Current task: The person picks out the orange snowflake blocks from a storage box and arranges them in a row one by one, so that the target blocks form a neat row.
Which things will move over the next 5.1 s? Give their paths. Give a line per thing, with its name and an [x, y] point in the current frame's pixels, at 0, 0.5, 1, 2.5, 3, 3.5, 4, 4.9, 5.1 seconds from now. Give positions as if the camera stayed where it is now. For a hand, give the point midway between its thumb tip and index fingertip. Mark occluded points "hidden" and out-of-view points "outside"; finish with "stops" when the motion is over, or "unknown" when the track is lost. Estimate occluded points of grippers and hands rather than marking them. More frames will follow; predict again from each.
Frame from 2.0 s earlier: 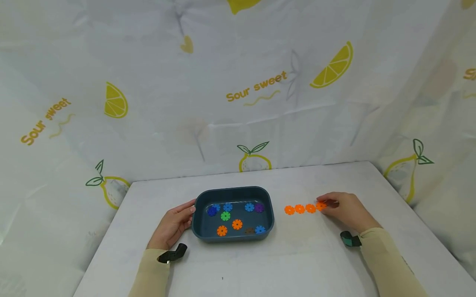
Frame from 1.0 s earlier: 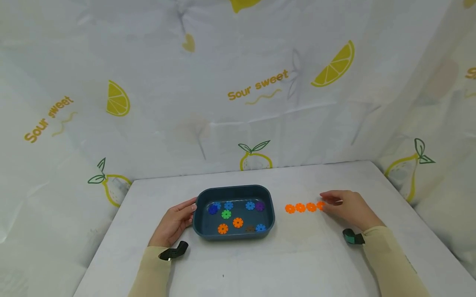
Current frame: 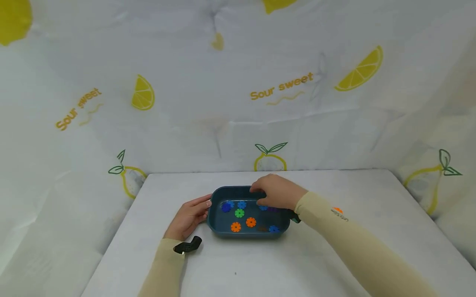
orange snowflake block: [251, 222] [251, 222] [249, 222] [244, 199] [268, 195] [305, 198] [341, 202] [349, 209] [349, 209]
right hand: [260, 200] [251, 223] [254, 224] [248, 203] [274, 198] [310, 200] [347, 204] [355, 212] [354, 213]

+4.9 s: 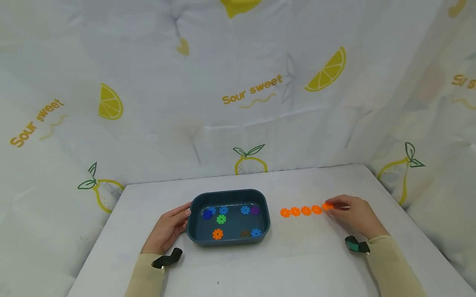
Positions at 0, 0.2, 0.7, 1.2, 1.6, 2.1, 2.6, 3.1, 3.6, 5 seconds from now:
right hand: [333, 209] [332, 210] [332, 210] [332, 210] [332, 209] [333, 210] [333, 210] [333, 205] [276, 183] [217, 234]

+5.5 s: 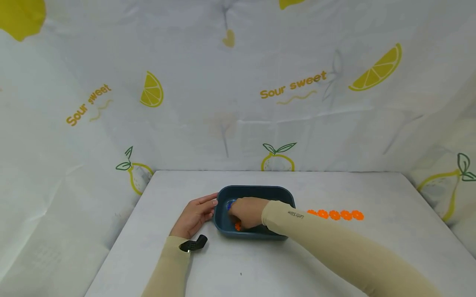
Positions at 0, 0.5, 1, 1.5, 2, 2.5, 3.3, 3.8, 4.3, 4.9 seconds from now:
orange snowflake block: [239, 226] [242, 226] [244, 225] [243, 224] [243, 222] [239, 216] [254, 195] [311, 195] [360, 204] [370, 210]
right hand: [242, 229] [243, 228] [247, 228] [247, 227] [247, 227] [243, 222] [260, 198] [320, 197] [369, 205] [378, 211]

